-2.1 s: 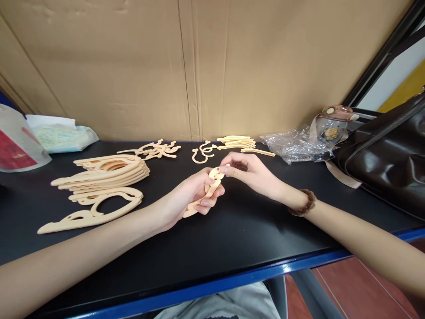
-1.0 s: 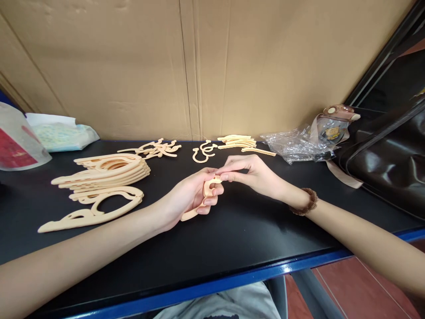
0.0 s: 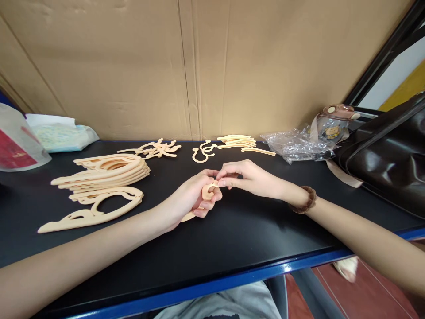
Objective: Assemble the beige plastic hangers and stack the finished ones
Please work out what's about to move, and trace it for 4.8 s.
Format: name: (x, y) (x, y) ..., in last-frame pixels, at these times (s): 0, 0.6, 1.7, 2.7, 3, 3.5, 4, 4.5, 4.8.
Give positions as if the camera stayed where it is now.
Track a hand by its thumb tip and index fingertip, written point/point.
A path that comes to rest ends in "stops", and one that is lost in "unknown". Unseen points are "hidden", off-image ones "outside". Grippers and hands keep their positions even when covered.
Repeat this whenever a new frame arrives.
small beige curved hanger piece: (201, 206) (203, 201) (215, 187) (216, 174) (216, 186) (216, 169) (219, 170) stops
small beige curved hanger piece: (207, 191) (210, 187) (218, 174) (219, 171) (217, 173) (220, 163) (223, 165) (223, 167) (221, 169)
left hand: (219, 184)/(224, 182) (220, 174)/(223, 177) (223, 178)/(226, 188) (218, 177)/(214, 190) (221, 174)/(220, 191) (217, 171)/(220, 177) (217, 173)/(221, 168) (217, 172)/(212, 188) (219, 173)/(213, 189)
right hand: (218, 185)/(216, 187) (220, 179)/(218, 182) (224, 174)/(226, 171) (222, 176)/(230, 178) (222, 174)/(228, 177) (223, 181)/(220, 153) (224, 175)/(226, 159) (225, 177)/(233, 171) (224, 179)/(229, 173)

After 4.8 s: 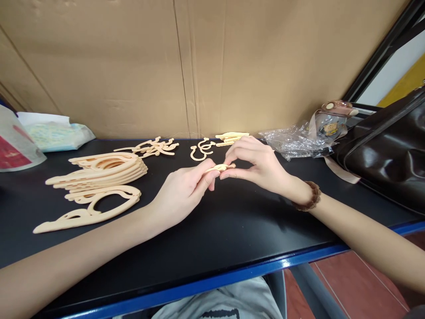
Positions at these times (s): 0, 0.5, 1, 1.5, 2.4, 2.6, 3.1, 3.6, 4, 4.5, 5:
small beige curved hanger piece: (216, 169) (212, 171) (221, 170) (222, 179) (219, 200) (215, 207) stops
small beige curved hanger piece: (219, 167) (213, 169) (221, 167) (224, 177) (206, 172) (203, 177) (220, 194) (210, 194) stops
beige hanger hook: (194, 157) (194, 157) (194, 157) (194, 157) (194, 157) (194, 157) (194, 157) (194, 157) (194, 155) (192, 165) (215, 187)
beige hanger arm: (259, 147) (259, 147) hidden hidden hidden hidden (253, 147) (245, 147) (245, 155) (244, 168) (252, 180)
beige hanger arm: hidden hidden hidden hidden hidden hidden hidden (233, 143) (236, 148) (228, 157) (228, 160)
left hand: (216, 170)/(211, 187) (213, 175)/(208, 182) (211, 173)/(209, 174) (212, 176)/(219, 170) (220, 175)/(221, 175) (218, 174)/(218, 176) (226, 199)/(223, 194) (211, 180)/(206, 164) (213, 181)/(206, 163) (219, 179)/(215, 179) (218, 175)/(227, 175)
right hand: (222, 176)/(227, 170) (221, 171)/(219, 171) (231, 176)/(226, 178) (230, 177)/(231, 177) (226, 167)/(220, 165) (230, 160)/(225, 156) (254, 152)/(255, 150) (246, 153)/(237, 146) (245, 150)/(241, 146) (239, 155)/(242, 157) (238, 160)/(240, 158)

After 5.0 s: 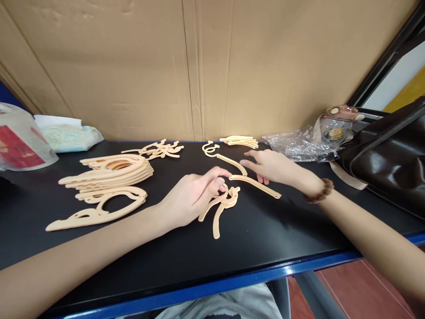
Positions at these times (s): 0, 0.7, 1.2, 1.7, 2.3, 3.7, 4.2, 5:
beige hanger hook: (222, 191) (220, 194) (222, 184) (216, 176) (223, 166) (243, 146) (237, 155) (241, 154)
beige hanger arm: (256, 183) (238, 192) (238, 192) (238, 192) (238, 192) (238, 192) (234, 189) (207, 165)
beige hanger arm: (232, 163) (233, 163) (255, 210) stops
left hand: (223, 178)/(231, 178) (211, 180)/(216, 186) (208, 186)/(213, 187) (215, 180)/(216, 181) (225, 181)/(225, 184) (219, 184)/(225, 161) (212, 183)/(219, 178) (200, 152)/(198, 148)
right hand: (242, 163)/(244, 161) (238, 165)/(242, 172) (232, 171)/(232, 174) (223, 173)/(224, 171) (228, 168)/(217, 158) (238, 144)/(238, 153) (233, 151)/(235, 160) (239, 144)/(241, 157)

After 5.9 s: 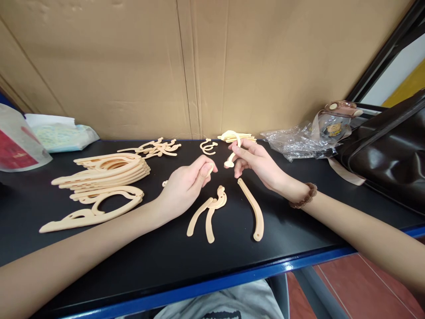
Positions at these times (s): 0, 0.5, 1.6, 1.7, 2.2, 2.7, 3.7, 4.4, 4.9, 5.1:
beige hanger hook: (236, 148) (228, 158) (226, 168) (225, 169) (226, 172) (228, 172) (211, 176) (225, 159) (234, 160) (231, 163)
beige hanger arm: (193, 173) (194, 180) (194, 180) (194, 180) (194, 182) (191, 181) (188, 179) stops
left hand: (211, 164)/(215, 175) (227, 187)/(198, 193) (228, 193)/(194, 199) (226, 191)/(193, 199) (221, 193)/(195, 202) (222, 192)/(197, 202) (219, 185)/(201, 197) (219, 177)/(206, 185) (224, 182)/(203, 187) (225, 187)/(203, 191)
right hand: (232, 147)/(232, 151) (223, 161)/(222, 165) (215, 171)/(225, 181) (216, 174)/(226, 181) (215, 176)/(230, 185) (215, 176)/(230, 184) (216, 181)/(214, 185) (218, 172)/(213, 173) (220, 172)/(223, 180) (218, 180)/(217, 184)

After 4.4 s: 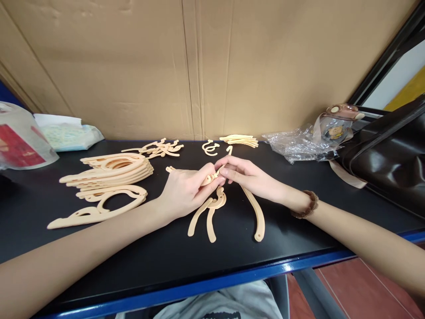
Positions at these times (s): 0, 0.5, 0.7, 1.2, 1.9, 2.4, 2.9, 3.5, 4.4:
beige hanger hook: (227, 159) (236, 161) (233, 164) (226, 167) (228, 167) (235, 161) (225, 151) stops
beige hanger arm: (257, 208) (257, 208) (257, 208) (257, 208) (257, 208) (257, 208) (257, 208) (249, 184) (250, 156)
left hand: (221, 178)/(208, 185) (225, 183)/(205, 187) (227, 188)/(206, 191) (230, 198)/(203, 199) (225, 190)/(203, 197) (221, 181)/(213, 176) (211, 171)/(213, 168) stops
right hand: (220, 172)/(215, 173) (222, 172)/(225, 180) (220, 180)/(219, 185) (219, 187)/(224, 194) (217, 187)/(232, 193) (221, 171)/(228, 179) (236, 165)/(245, 165) (234, 175)/(240, 184) (245, 147)/(239, 148)

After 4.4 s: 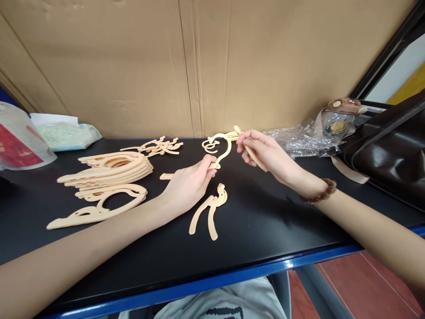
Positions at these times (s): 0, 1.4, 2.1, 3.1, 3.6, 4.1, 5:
beige hanger hook: (228, 148) (226, 146) (237, 149) (250, 172) (249, 171) (240, 165) (222, 155)
beige hanger arm: (188, 173) (187, 174) (193, 173) (200, 182) (200, 180) (194, 180) (189, 176)
beige hanger arm: (251, 152) (259, 162) (247, 174) (259, 178) (259, 177) (259, 178) (245, 171)
left hand: (212, 170)/(214, 167) (211, 170)/(214, 167) (220, 173)/(220, 172) (226, 190)/(225, 193) (227, 187)/(224, 192) (225, 184)/(221, 188) (217, 172)/(216, 176)
right hand: (245, 143)/(240, 145) (240, 137)/(248, 147) (226, 175)/(234, 182) (234, 187)/(238, 194) (234, 186)/(236, 193) (230, 184)/(239, 194) (227, 175)/(222, 165)

